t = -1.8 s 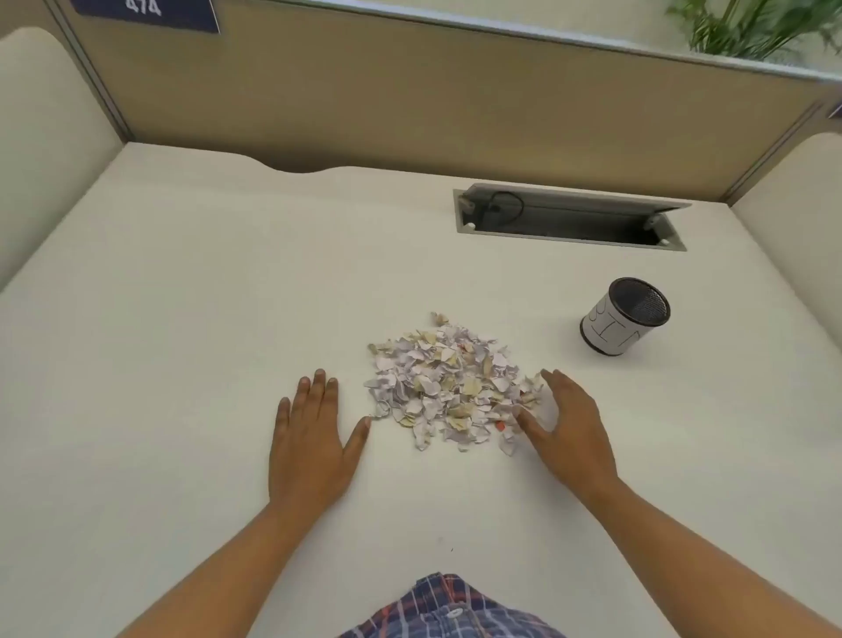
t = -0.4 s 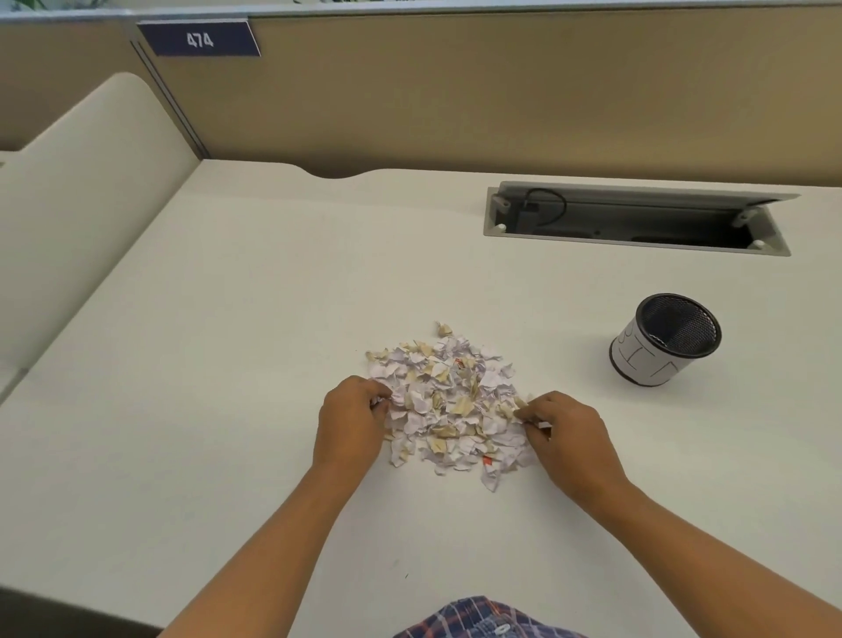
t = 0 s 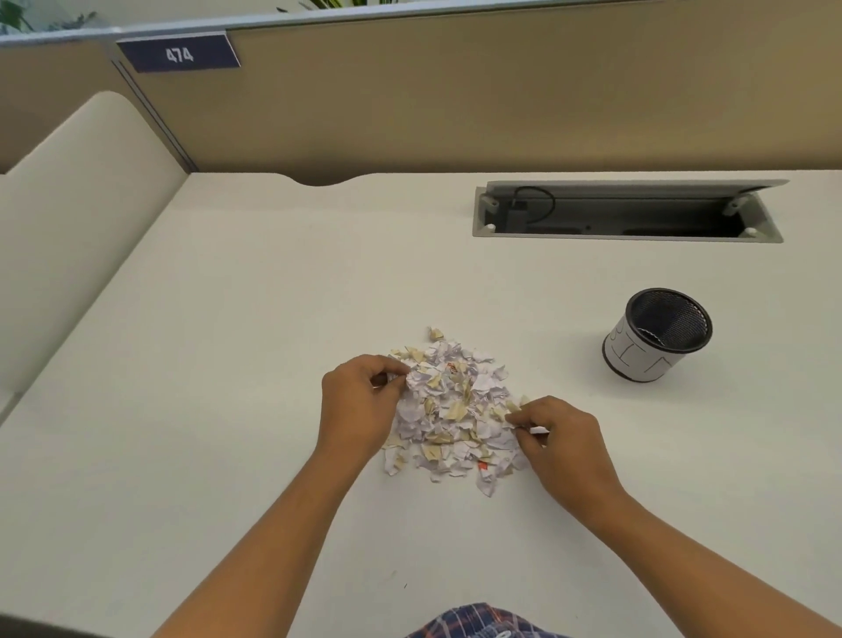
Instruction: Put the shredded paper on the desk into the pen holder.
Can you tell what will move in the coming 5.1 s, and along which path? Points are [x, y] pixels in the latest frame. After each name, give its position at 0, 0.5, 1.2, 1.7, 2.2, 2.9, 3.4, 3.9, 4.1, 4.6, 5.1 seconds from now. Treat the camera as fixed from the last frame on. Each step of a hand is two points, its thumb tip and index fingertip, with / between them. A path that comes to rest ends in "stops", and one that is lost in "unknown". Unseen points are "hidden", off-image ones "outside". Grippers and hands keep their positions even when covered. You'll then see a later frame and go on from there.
bunch of white paper scraps: [414, 380] [588, 316] [663, 335] [663, 335] hidden hidden hidden hidden hidden hidden hidden
bunch of white and yellow paper scraps: [513, 417] [581, 417] [712, 345] [671, 336] hidden hidden hidden hidden hidden hidden hidden
bunch of white paper scraps: hidden hidden hidden hidden hidden [370, 387] [375, 373] [383, 384] [377, 384] [467, 335] [660, 304]
bunch of white and yellow paper scraps: hidden hidden hidden hidden hidden [493, 418] [498, 425] [501, 421] [500, 418] [532, 413] [651, 404]
left hand: [397, 378]/[410, 371] [578, 302]/[584, 297] [664, 318]/[666, 273] [622, 313]/[625, 291] [459, 370]/[435, 337] [387, 393]/[378, 369] [386, 389]/[371, 344] [373, 390]/[384, 377] [365, 388]/[378, 378] [464, 339]/[472, 329] [659, 309]/[665, 298]
right hand: [521, 432]/[507, 424] [582, 428]/[577, 418] [712, 351]/[711, 342] [700, 297]/[676, 290] [546, 414]/[545, 389] [489, 421]/[480, 409] [505, 423]/[487, 421] [511, 421]/[491, 416] [510, 418]/[491, 414] [553, 418]/[536, 413] [677, 411]/[670, 403]

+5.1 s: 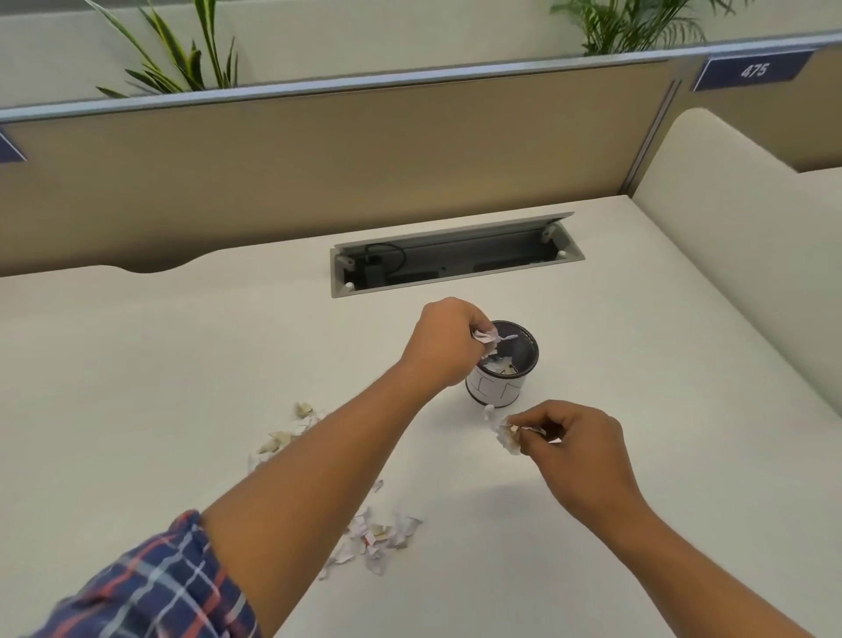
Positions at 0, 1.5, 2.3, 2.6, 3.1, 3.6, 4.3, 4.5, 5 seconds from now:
bunch of white and yellow paper scraps: [504, 430] [502, 364] [502, 364] [502, 364] [502, 364] [502, 364] hidden hidden hidden
bunch of white paper scraps: hidden hidden [267, 527] [283, 520] [258, 505] [414, 378] [503, 360] [503, 360] hidden
bunch of white paper scraps: hidden hidden [369, 518] [365, 512] [357, 496] [438, 459] [543, 395] [527, 350] [504, 358]
left hand: [489, 343]/[492, 331] [306, 470]/[297, 447] [283, 553]/[276, 483] [277, 532]/[286, 500] [241, 506]/[255, 513] [405, 379]/[413, 376] [497, 340]/[498, 312] [482, 332]/[485, 310] [420, 366]/[421, 351]
right hand: [518, 435]/[507, 432] [410, 486]/[427, 453] [372, 518]/[380, 527] [381, 506]/[377, 521] [372, 500]/[361, 516] [446, 467]/[446, 478] [544, 399]/[553, 411] [530, 354]/[533, 361] [507, 331]/[512, 342]

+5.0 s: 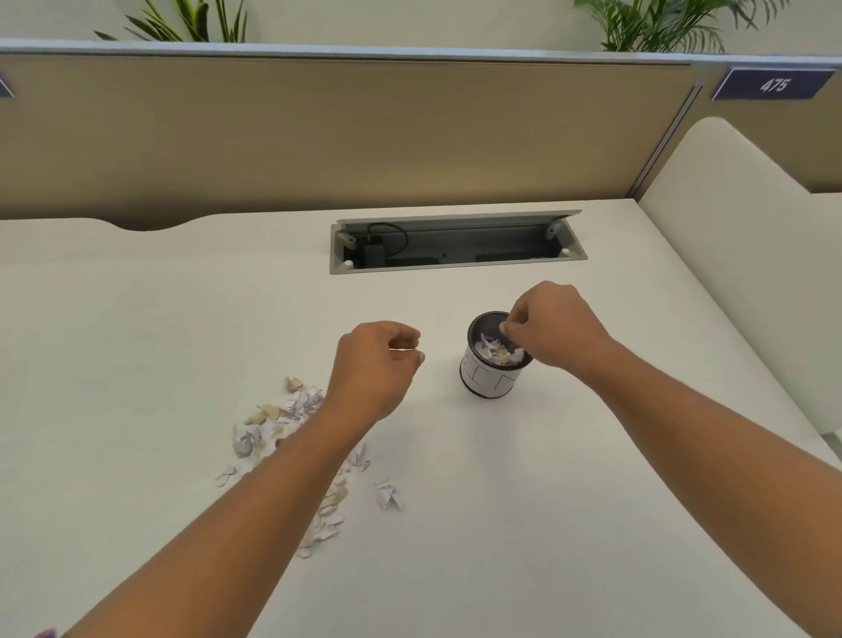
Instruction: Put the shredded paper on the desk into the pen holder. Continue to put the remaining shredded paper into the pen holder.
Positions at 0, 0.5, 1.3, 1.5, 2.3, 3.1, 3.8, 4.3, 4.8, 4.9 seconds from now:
bunch of white paper scraps: hidden hidden [243, 499] [249, 454] [239, 445] [388, 368] [502, 345] [492, 347] hidden hidden
bunch of white paper scraps: hidden hidden [368, 437] [367, 412] [338, 429] [408, 433] [546, 338] [507, 324] [502, 334] [501, 336]
left hand: [417, 350]/[418, 335] [267, 447]/[276, 419] [237, 498]/[246, 494] [258, 459]/[263, 457] [234, 446]/[245, 447] [385, 365]/[391, 367] [501, 339]/[505, 311] [491, 302]/[493, 291] [420, 336]/[416, 331] [390, 363]/[386, 359]
right hand: [506, 322]/[511, 335] [412, 475]/[425, 444] [379, 437]/[359, 433] [370, 422]/[362, 404] [349, 431]/[333, 435] [420, 440]/[407, 440] [560, 347]/[551, 341] [516, 329]/[508, 326] [508, 327]/[494, 325] [477, 350]/[461, 346]

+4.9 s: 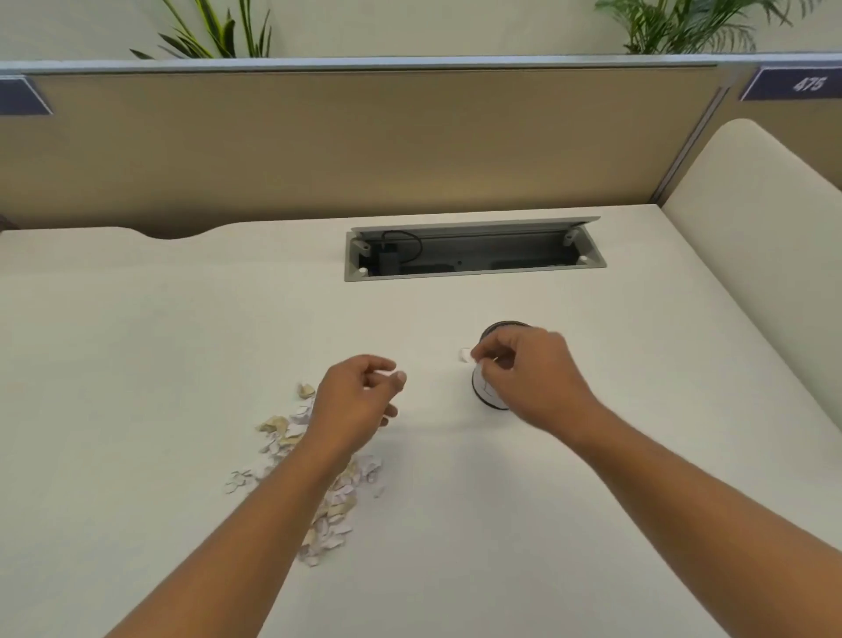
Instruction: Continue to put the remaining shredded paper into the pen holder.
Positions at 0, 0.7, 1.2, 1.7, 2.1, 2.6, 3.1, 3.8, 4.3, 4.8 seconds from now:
bunch of white and yellow paper scraps: hidden hidden [255, 464] [288, 438] [272, 451] [316, 403] [495, 349] [518, 358] hidden hidden
bunch of white and yellow paper scraps: hidden hidden [342, 474] [359, 472] [357, 469] [378, 465] [487, 463] [560, 380] [505, 350] hidden
left hand: [399, 372]/[396, 367] [263, 465]/[257, 446] [267, 476]/[252, 437] [282, 459]/[287, 427] [256, 452]/[270, 439] [300, 401]/[307, 399] [477, 353]/[481, 351] [502, 342]/[512, 314] [421, 373]/[433, 346] [421, 395]/[416, 374]
right hand: [488, 361]/[471, 357] [375, 401]/[401, 394] [358, 473]/[346, 472] [374, 465]/[352, 464] [375, 465]/[350, 462] [395, 462]/[369, 460] [501, 463]/[477, 452] [570, 378]/[549, 368] [512, 342]/[496, 336] [500, 357]/[498, 352]

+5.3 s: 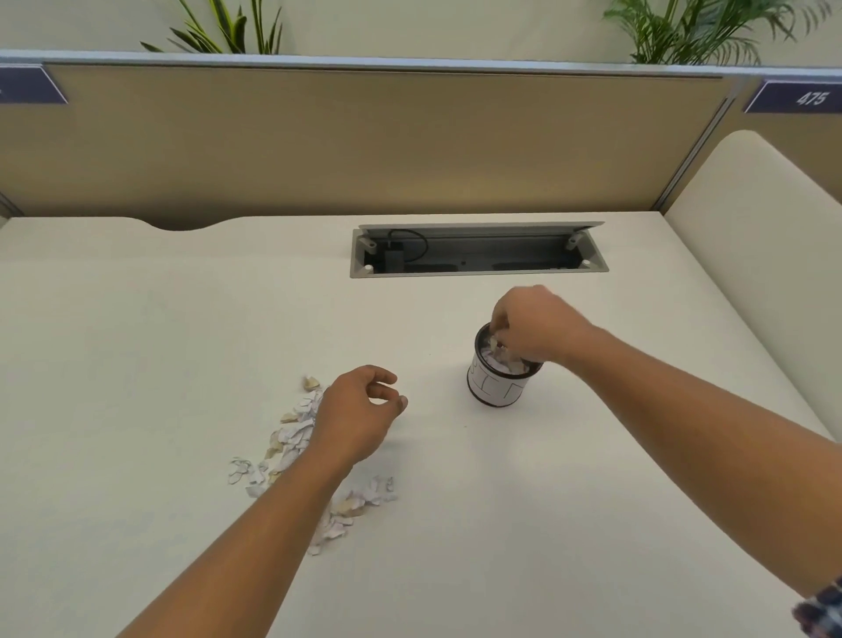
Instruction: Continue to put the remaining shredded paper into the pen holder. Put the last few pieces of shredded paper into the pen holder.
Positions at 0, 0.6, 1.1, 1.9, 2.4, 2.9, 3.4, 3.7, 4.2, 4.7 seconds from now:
bunch of white paper scraps: hidden [251, 478] [269, 499] [280, 485] [347, 411] [498, 334] [500, 354] hidden hidden hidden
bunch of white paper scraps: hidden hidden [339, 502] [346, 501] [380, 494] [502, 469] [539, 430] [515, 342] [502, 356] hidden
left hand: [403, 393]/[397, 379] [277, 481]/[256, 451] [284, 519]/[272, 463] [268, 487]/[280, 487] [343, 413]/[340, 420] [494, 332]/[497, 328] [479, 328]/[485, 319] [484, 342]/[491, 336] [446, 375]/[443, 368] [318, 467]/[314, 451]
right hand: [506, 330]/[497, 331] [355, 488]/[382, 458] [332, 506]/[329, 493] [350, 503]/[335, 506] [390, 493]/[383, 502] [507, 473]/[501, 481] [539, 424]/[537, 429] [524, 337]/[515, 339] [507, 324]/[498, 326] [457, 435]/[452, 429]

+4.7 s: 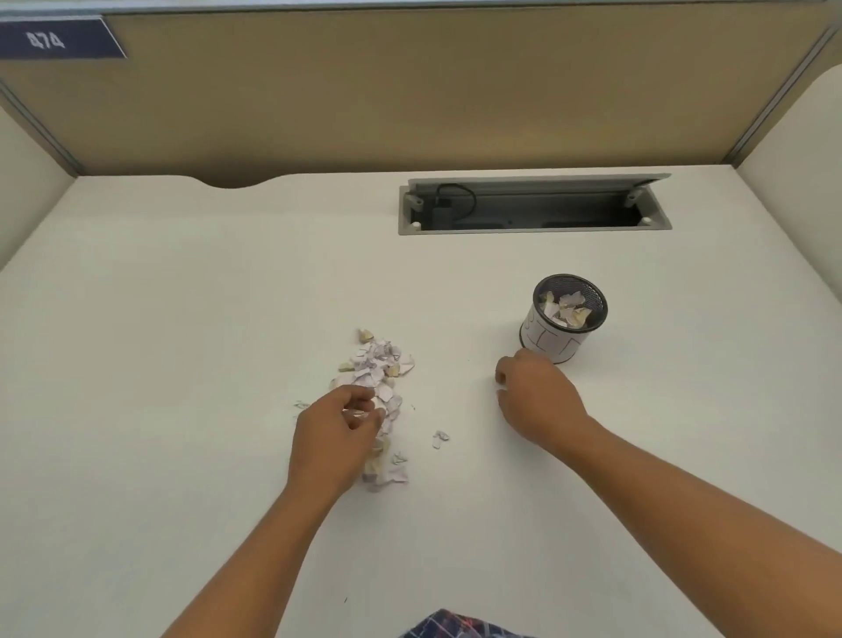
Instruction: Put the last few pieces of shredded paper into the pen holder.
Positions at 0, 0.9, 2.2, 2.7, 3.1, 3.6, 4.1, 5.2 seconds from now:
bunch of white and yellow paper scraps: hidden [342, 446] [337, 396] [498, 316] [579, 292] [579, 314] hidden hidden
bunch of white paper scraps: hidden [394, 444] [378, 393] [483, 402] [567, 407] [614, 338] [570, 301] hidden
left hand: [378, 411]/[374, 396] [335, 447]/[342, 448] [334, 402]/[333, 396] [498, 316]/[497, 313] [574, 285]/[572, 284] [579, 289]/[581, 281] [561, 288]/[564, 289] [494, 342]/[487, 334]
right hand: [511, 388]/[505, 383] [397, 444]/[391, 447] [392, 381]/[386, 379] [494, 391]/[490, 382] [584, 398]/[582, 389] [627, 330]/[630, 322] [583, 278]/[576, 275] [555, 306]/[556, 304]

